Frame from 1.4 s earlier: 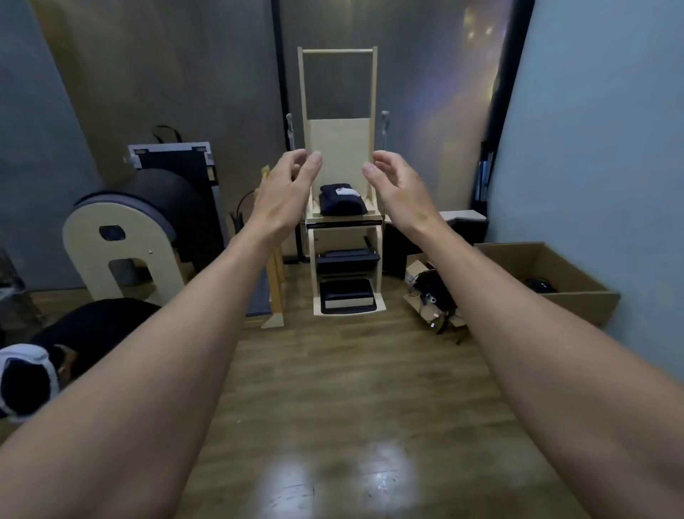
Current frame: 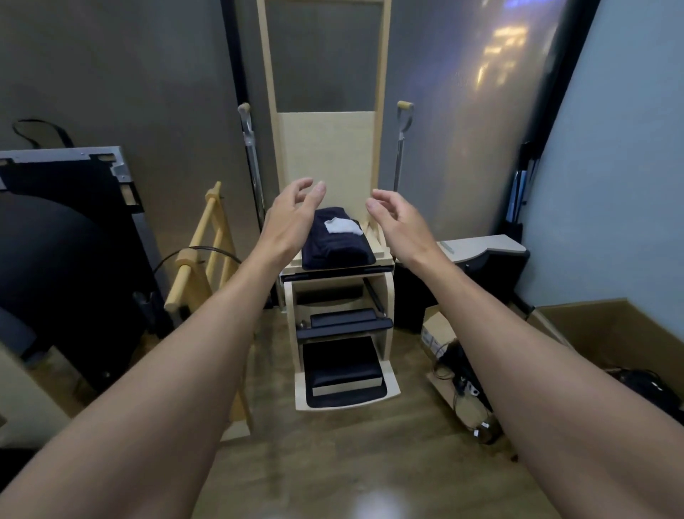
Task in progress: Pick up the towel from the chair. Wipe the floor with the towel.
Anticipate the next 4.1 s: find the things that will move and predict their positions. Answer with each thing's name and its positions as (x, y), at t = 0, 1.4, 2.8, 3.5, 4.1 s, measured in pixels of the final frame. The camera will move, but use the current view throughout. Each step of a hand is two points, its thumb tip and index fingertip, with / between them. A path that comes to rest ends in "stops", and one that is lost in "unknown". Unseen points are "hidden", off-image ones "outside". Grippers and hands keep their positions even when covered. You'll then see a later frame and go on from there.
small white towel: (343, 226) (341, 212) (469, 271) (566, 515) outside
left hand: (322, 181)/(315, 176) (338, 211)/(335, 212) (475, 245)/(481, 248) (579, 464)/(588, 477) outside
right hand: (368, 198)/(370, 192) (347, 213)/(347, 208) (466, 255)/(481, 260) (561, 496)/(567, 498) outside

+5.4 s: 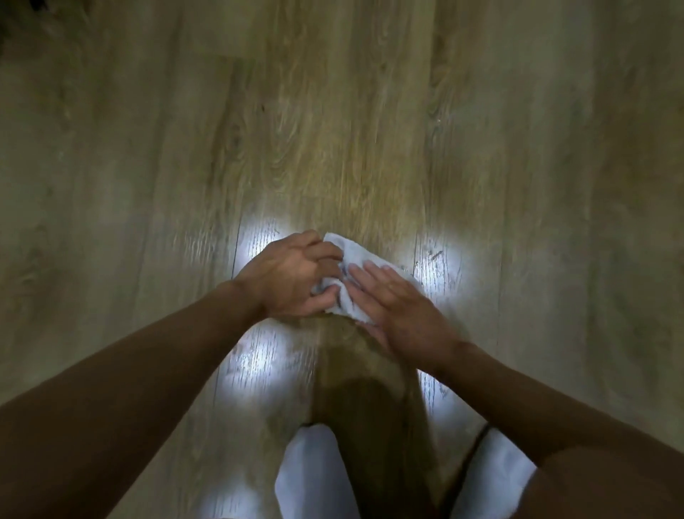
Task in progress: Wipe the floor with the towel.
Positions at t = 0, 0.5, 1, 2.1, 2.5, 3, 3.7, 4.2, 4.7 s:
small white towel: (357, 276) (364, 245) (362, 213) (409, 95) (348, 133) (268, 131) (283, 171) (346, 193) (368, 184)
left hand: (335, 288)/(332, 278) (288, 204)/(284, 187) (310, 206)/(298, 174) (334, 218)/(311, 170) (265, 207)/(255, 175) (216, 206)/(205, 165) (272, 211)/(231, 155) (318, 232)/(275, 169) (315, 232)/(285, 152)
right hand: (357, 324)/(349, 282) (373, 284)/(356, 259) (363, 247)/(346, 216) (405, 113)/(405, 89) (355, 155)/(341, 126) (286, 150)/(257, 127) (296, 204)/(263, 179) (366, 221)/(335, 201) (385, 211)/(364, 186)

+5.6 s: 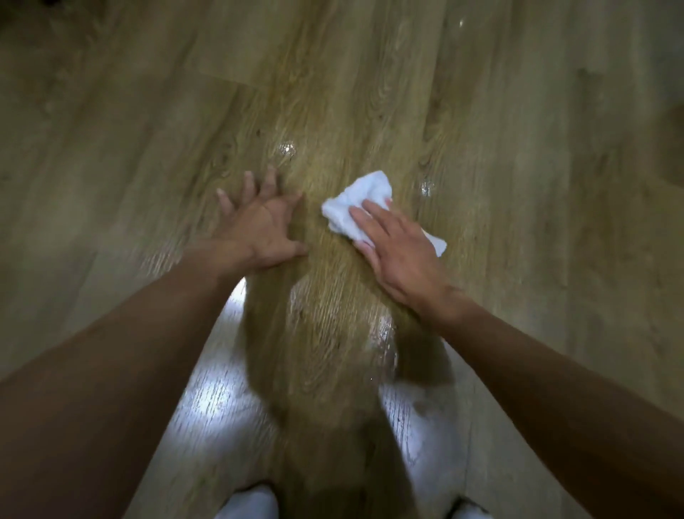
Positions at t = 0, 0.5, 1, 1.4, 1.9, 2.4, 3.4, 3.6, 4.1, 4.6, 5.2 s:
small white towel: (372, 214) (373, 237) (395, 242) (410, 255) (427, 252) (515, 240) (507, 246) (502, 231) (492, 246) (491, 248) (509, 263)
left hand: (312, 251)/(299, 181) (358, 260)/(324, 182) (353, 262)/(323, 182) (354, 265)/(330, 186) (382, 284)/(373, 224) (520, 265)/(515, 234) (504, 198)/(491, 199) (480, 164)/(461, 176) (487, 275)/(476, 231) (472, 268)/(487, 232) (490, 285)/(502, 244)
right hand: (359, 242)/(358, 211) (370, 266)/(366, 235) (403, 269)/(389, 238) (412, 289)/(399, 254) (435, 292)/(415, 257) (507, 264)/(509, 251) (586, 223)/(586, 240) (601, 235)/(586, 245) (508, 278)/(513, 247) (508, 283)/(506, 250) (529, 291)/(532, 256)

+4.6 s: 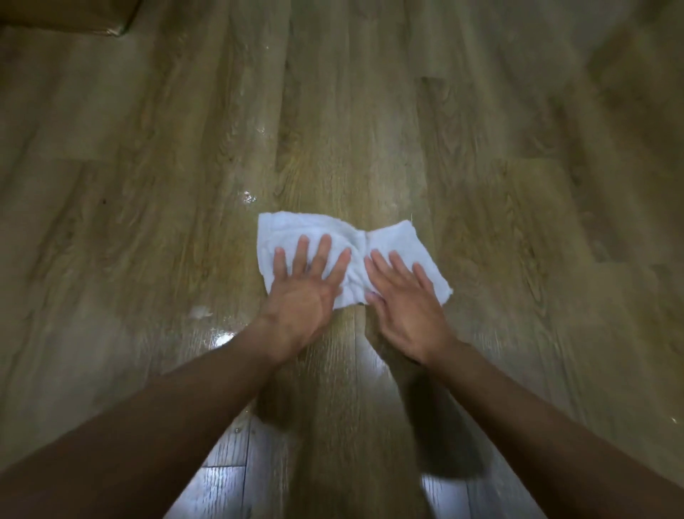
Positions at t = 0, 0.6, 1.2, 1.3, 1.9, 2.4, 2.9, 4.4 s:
small white towel: (351, 260) (373, 271) (391, 243) (388, 235) (416, 246) (438, 247) (454, 242) (527, 271)
left hand: (338, 284)/(344, 245) (359, 297)/(364, 253) (370, 269)/(381, 237) (368, 257)/(379, 223) (408, 272)/(413, 238) (428, 281)/(430, 226) (442, 275)/(444, 224) (545, 307)/(530, 258)
right hand: (371, 291)/(367, 259) (396, 294)/(395, 258) (421, 257)/(420, 226) (416, 245)/(415, 216) (453, 272)/(451, 241) (459, 249)/(466, 220) (482, 249)/(484, 220) (562, 280)/(556, 251)

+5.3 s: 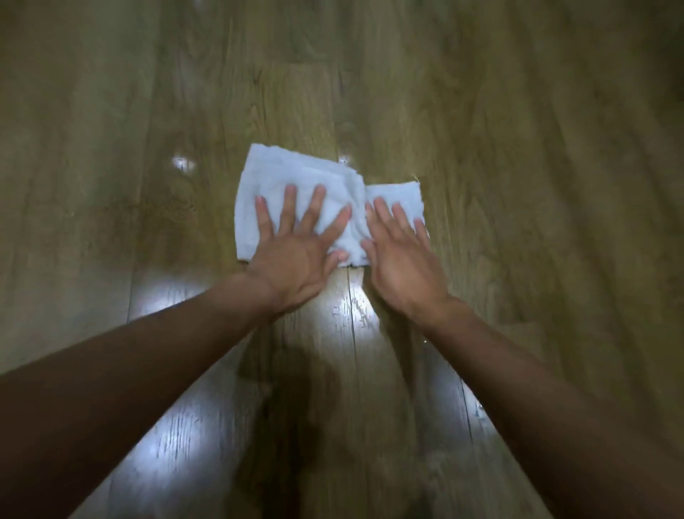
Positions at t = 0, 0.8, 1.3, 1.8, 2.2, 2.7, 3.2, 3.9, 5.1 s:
small white towel: (329, 212) (383, 160) (432, 164) (483, 181) (517, 235) (541, 232) (560, 234) (568, 231) (611, 325)
left hand: (342, 250)/(343, 202) (408, 182)/(396, 143) (456, 188)/(450, 151) (517, 208)/(514, 169) (542, 276)/(557, 235) (565, 267)/(578, 233) (565, 262)/(583, 232) (569, 244)/(578, 206) (607, 363)/(620, 320)
right hand: (367, 237)/(369, 204) (428, 163)/(427, 137) (477, 173)/(478, 151) (536, 197)/(537, 173) (566, 267)/(572, 238) (587, 268)/(594, 243) (596, 273)/(614, 253) (598, 264)/(603, 238) (643, 356)/(645, 319)

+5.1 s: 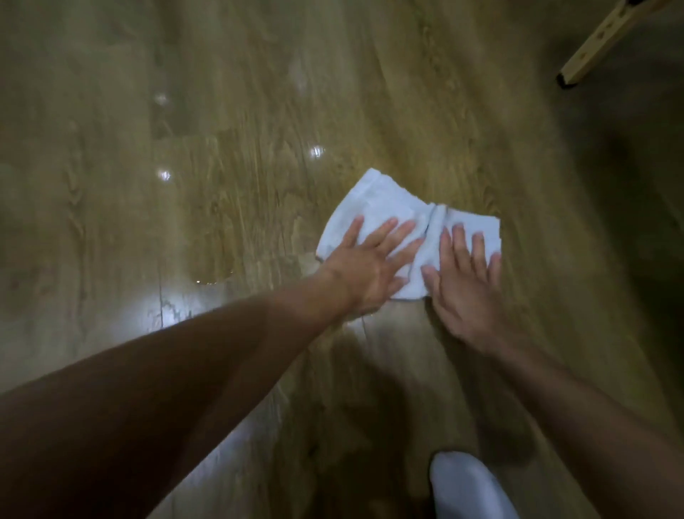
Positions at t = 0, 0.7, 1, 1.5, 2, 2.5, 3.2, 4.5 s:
small white towel: (410, 240) (325, 221) (270, 222) (204, 225) (228, 238) (277, 248) (221, 242) (121, 310)
left hand: (404, 275)/(419, 234) (319, 252)/(321, 205) (268, 256)/(261, 212) (205, 258)/(200, 219) (222, 270)/(218, 223) (277, 282)/(278, 234) (207, 278)/(203, 234) (120, 349)/(106, 299)
right hand: (433, 263)/(450, 231) (340, 246)/(352, 212) (287, 251)/(288, 210) (222, 253)/(220, 210) (248, 257)/(253, 217) (301, 262)/(300, 220) (229, 258)/(235, 219) (148, 339)/(135, 298)

